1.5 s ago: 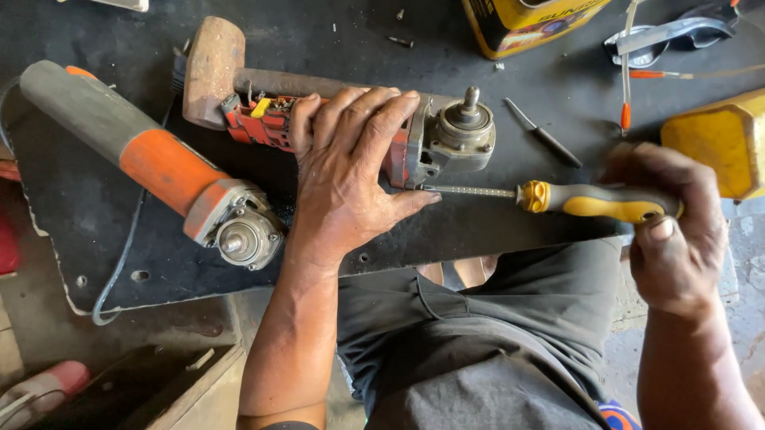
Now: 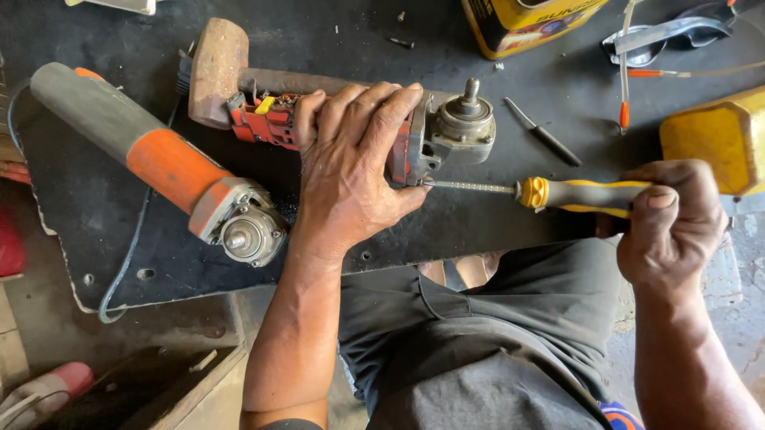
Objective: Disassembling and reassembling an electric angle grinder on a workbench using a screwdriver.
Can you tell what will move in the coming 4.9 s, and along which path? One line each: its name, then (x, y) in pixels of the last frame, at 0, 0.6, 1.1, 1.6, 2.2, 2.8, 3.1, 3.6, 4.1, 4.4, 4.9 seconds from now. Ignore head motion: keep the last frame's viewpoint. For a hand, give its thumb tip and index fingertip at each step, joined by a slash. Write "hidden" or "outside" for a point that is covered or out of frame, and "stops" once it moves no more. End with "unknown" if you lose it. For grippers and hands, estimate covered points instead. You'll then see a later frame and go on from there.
yellow and grey screwdriver: (550, 193) (550, 198) (550, 193) (550, 197) (545, 205) (550, 191) (548, 205) (541, 196) (530, 191) (535, 202) (579, 217)
left hand: (423, 186)/(413, 93) (424, 187)/(412, 92) (425, 189)/(412, 94) (425, 189)/(410, 94) (423, 192)/(409, 95) (426, 191)/(407, 97) (428, 188)/(405, 96) (427, 185)/(404, 96) (426, 182)/(401, 94) (429, 180)/(402, 91) (420, 193)/(401, 119)
right hand: (656, 191)/(643, 184) (641, 229)/(653, 176) (635, 213)/(641, 193) (609, 210)/(620, 187) (574, 226)/(585, 198) (560, 216)/(595, 181) (563, 234)/(571, 187) (552, 219)/(551, 189) (548, 207)/(533, 187) (551, 214)/(535, 189) (586, 228)/(576, 197)

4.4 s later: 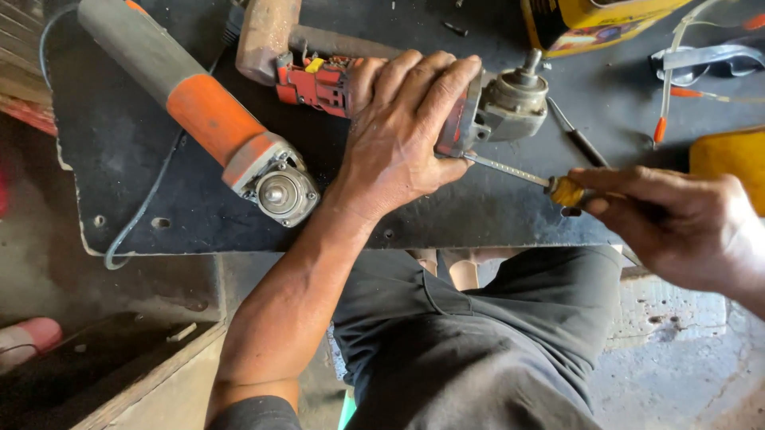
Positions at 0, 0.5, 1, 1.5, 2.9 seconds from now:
yellow and grey screwdriver: (578, 195) (617, 215) (651, 192) (672, 191) (530, 263)
red angle grinder with exposed wiring: (410, 97) (409, 110) (404, 126) stops
small dark screw: (455, 29) (455, 29) (455, 29) hidden (469, 275)
left hand: (470, 163)/(471, 63) (460, 175)/(466, 90) (469, 109)/(469, 80) (461, 31)/(467, 18) (486, 283)/(486, 268)
right hand: (593, 208)/(580, 181) (623, 227)/(618, 195) (667, 200)/(669, 179) (678, 208)/(686, 184) (478, 294)/(484, 272)

